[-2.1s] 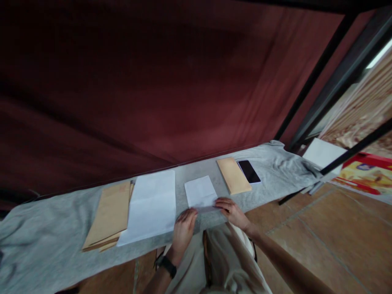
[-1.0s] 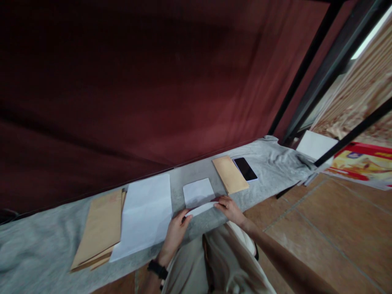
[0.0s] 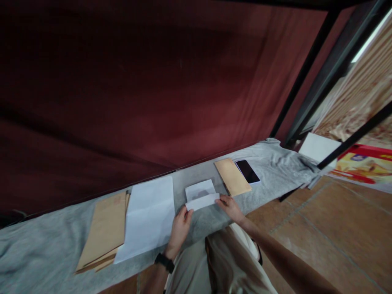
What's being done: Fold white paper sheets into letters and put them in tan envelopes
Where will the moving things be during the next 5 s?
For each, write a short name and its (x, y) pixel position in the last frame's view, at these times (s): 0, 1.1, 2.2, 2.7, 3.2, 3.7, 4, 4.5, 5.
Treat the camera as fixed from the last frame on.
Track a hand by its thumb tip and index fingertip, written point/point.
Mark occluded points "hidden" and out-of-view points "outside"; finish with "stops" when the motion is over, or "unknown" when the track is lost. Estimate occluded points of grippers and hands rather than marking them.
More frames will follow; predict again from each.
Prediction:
left hand: (192, 211)/(193, 209) (194, 205)/(194, 206) (190, 197)/(188, 200) (190, 197)/(188, 199) (190, 197)/(187, 198) (190, 197)/(187, 196) (186, 198)/(186, 195) (203, 200)/(200, 190) (202, 202)/(201, 190)
right hand: (216, 201)/(217, 206) (215, 200)/(216, 202) (213, 193)/(214, 189) (213, 193)/(214, 188) (207, 197)/(206, 189) (206, 199)/(207, 188) (206, 199)/(207, 188) (208, 199)/(206, 189) (200, 199)/(198, 190)

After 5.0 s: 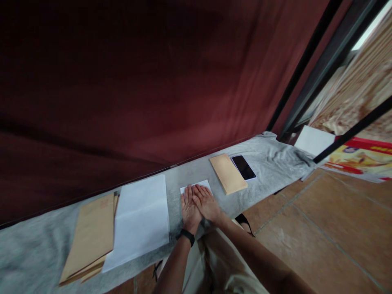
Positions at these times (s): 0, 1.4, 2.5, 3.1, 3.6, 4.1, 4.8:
left hand: (197, 200)/(196, 188) (189, 198)/(186, 193) unknown
right hand: (195, 198)/(192, 188) (205, 199)/(208, 187) (208, 201)/(203, 190) (204, 199)/(200, 191) (202, 197)/(202, 186) (208, 196)/(209, 184) (205, 202)/(205, 190)

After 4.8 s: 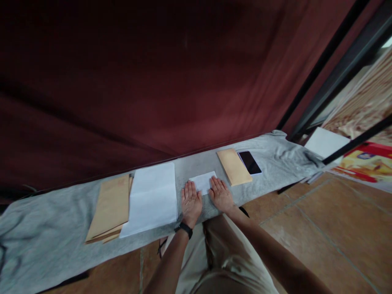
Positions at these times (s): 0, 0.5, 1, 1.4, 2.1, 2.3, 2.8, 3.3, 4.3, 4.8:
left hand: (198, 193)/(193, 183) (207, 189)/(203, 179) (203, 191)/(199, 180) (204, 193)/(199, 183) (207, 189)/(209, 185) unknown
right hand: (210, 190)/(211, 180) (210, 194)/(211, 183) (206, 194)/(205, 184) (210, 194)/(214, 182) (218, 192)/(215, 182) (221, 189)/(218, 179) (217, 187)/(213, 187) (217, 188)/(217, 179) (210, 190)/(209, 180) (211, 188)/(212, 178)

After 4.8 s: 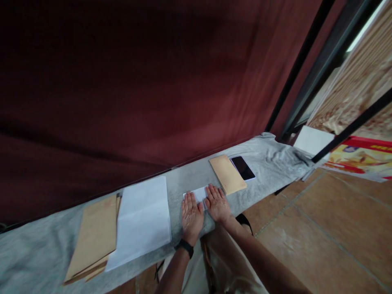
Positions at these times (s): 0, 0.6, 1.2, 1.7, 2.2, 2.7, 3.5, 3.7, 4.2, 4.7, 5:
left hand: (200, 205)/(192, 194) (198, 207)/(196, 194) (195, 211)/(188, 199) (206, 217)/(204, 203) (205, 222)/(198, 208) (204, 213)/(198, 198) (191, 205)/(188, 201) (191, 209)/(188, 201) (191, 209)/(187, 200) (204, 204)/(200, 194) (200, 207)/(197, 195)
right hand: (206, 200)/(207, 189) (202, 204)/(200, 194) (208, 206)/(209, 194) (211, 207)/(210, 194) (216, 205)/(215, 197) (211, 200)/(210, 200) (214, 199)/(214, 199) (215, 199)/(215, 191) (209, 203)/(206, 192) stops

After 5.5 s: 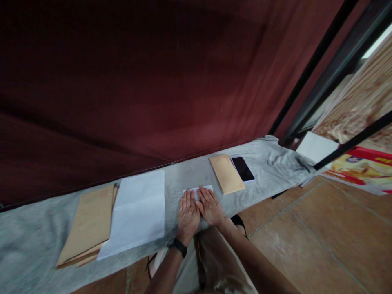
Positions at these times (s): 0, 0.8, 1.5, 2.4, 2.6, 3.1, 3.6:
left hand: (194, 206)/(193, 192) (190, 210)/(185, 198) (184, 200)/(185, 199) (188, 201)/(186, 193) (198, 203)/(195, 191) (197, 204)/(197, 192) (195, 204)/(195, 192)
right hand: (198, 203)/(197, 191) (205, 205)/(209, 190) (206, 202)/(209, 190) (202, 201)/(202, 189) (203, 201)/(201, 190) (203, 198)/(204, 188) (200, 202)/(199, 190)

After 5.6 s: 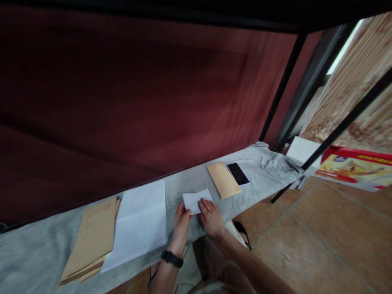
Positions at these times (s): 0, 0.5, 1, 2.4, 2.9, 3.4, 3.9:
right hand: (201, 213)/(198, 202) (205, 200)/(201, 200) (211, 202)/(209, 195) (206, 208)/(202, 196) (204, 206)/(202, 196) (201, 208)/(200, 197) (203, 208)/(205, 195)

